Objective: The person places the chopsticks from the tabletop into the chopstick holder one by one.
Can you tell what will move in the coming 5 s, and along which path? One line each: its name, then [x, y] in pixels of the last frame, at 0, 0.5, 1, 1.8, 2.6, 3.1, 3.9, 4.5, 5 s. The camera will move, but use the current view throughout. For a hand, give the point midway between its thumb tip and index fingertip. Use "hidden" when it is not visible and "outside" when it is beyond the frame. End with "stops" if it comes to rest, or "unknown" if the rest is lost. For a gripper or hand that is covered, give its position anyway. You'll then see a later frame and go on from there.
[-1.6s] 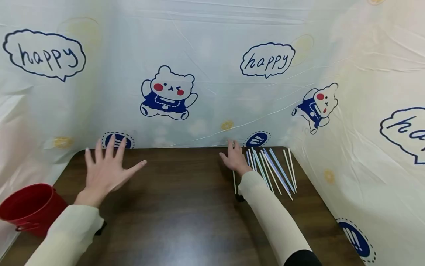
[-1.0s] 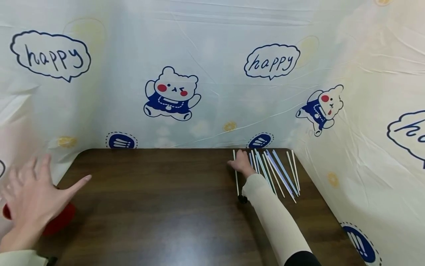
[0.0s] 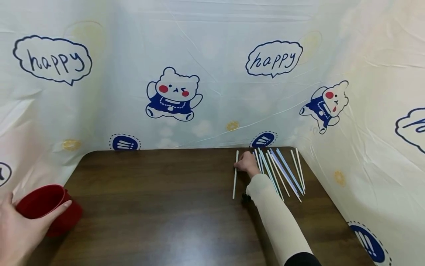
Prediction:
red chopstick holder cup: [49, 210] [62, 203] [82, 197] [127, 184] [174, 174] [192, 173] [205, 176] stops
pale green chopstick: [235, 174] [236, 175] [237, 167] [235, 153] [229, 140] [219, 130] [211, 147] [211, 152] [210, 155]
left hand: [30, 195] [47, 196] [69, 187] [118, 174] [169, 167] [188, 167] [201, 170] stops
right hand: [231, 166] [231, 166] [233, 156] [232, 142] [226, 131] [216, 122] [207, 138] [204, 147] [203, 150]

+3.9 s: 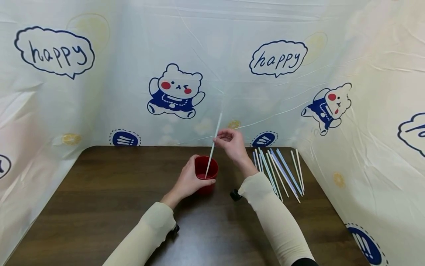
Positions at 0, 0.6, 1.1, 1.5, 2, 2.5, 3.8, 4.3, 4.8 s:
pale green chopstick: [213, 146] [212, 150] [211, 154] [209, 157] stops
lavender chopstick: [252, 173] [252, 173] [252, 173] [252, 173] [252, 173] [252, 173] [251, 175] [249, 178] [242, 175]
right hand: [209, 137] [206, 145] [204, 148] [201, 152] [207, 146] [224, 142] [242, 162] [241, 167] [237, 161]

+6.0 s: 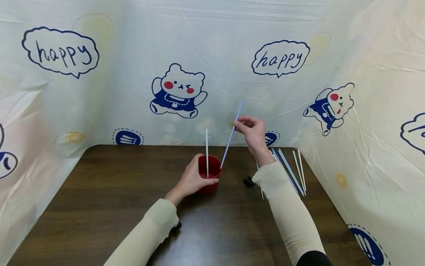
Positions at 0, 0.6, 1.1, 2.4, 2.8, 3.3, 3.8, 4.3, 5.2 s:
lavender chopstick: [232, 134] [223, 144] [218, 150] [210, 156] stops
lavender chopstick: [262, 192] [262, 192] [262, 192] [262, 192] [262, 192] [262, 192] [262, 192] [264, 180] [257, 178]
right hand: [229, 121] [220, 130] [212, 141] [204, 149] [213, 142] [229, 146] [241, 153] [245, 158] [245, 165]

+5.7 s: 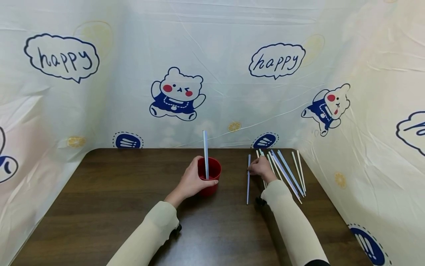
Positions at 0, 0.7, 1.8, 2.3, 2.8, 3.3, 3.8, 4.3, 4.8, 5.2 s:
lavender chopstick: [248, 180] [243, 166] [229, 135] [222, 145] [216, 156] [214, 157] [212, 157] [209, 158] stops
right hand: [243, 169] [241, 152] [226, 123] [218, 135] [210, 149] [208, 152] [206, 152] [223, 143] [242, 147] [248, 154]

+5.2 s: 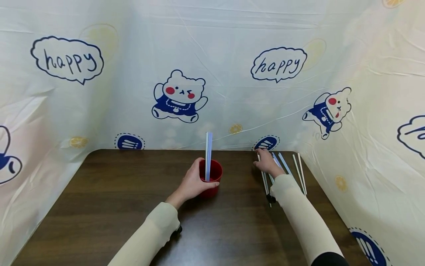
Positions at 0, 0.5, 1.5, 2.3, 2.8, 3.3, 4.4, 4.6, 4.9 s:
white chopstick: [264, 176] [263, 176] [254, 177] [242, 164] [239, 146] [232, 138] [217, 154] [216, 156] [214, 159]
right hand: [249, 156] [250, 160] [250, 169] [238, 154] [234, 137] [228, 129] [210, 152] [209, 153] [207, 156]

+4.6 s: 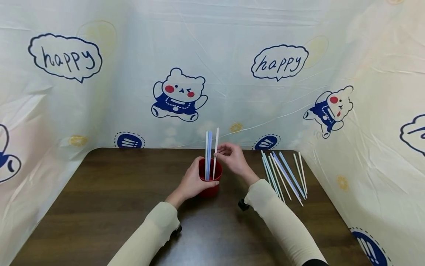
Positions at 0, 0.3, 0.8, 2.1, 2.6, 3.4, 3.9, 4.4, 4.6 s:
light blue chopstick: [268, 177] [268, 177] [268, 177] [268, 177] [270, 182] [264, 179] [258, 184] [249, 173] [246, 167]
right hand: [209, 152] [207, 155] [207, 155] [245, 156] [250, 162] [253, 167] [251, 170] [246, 157] [243, 150]

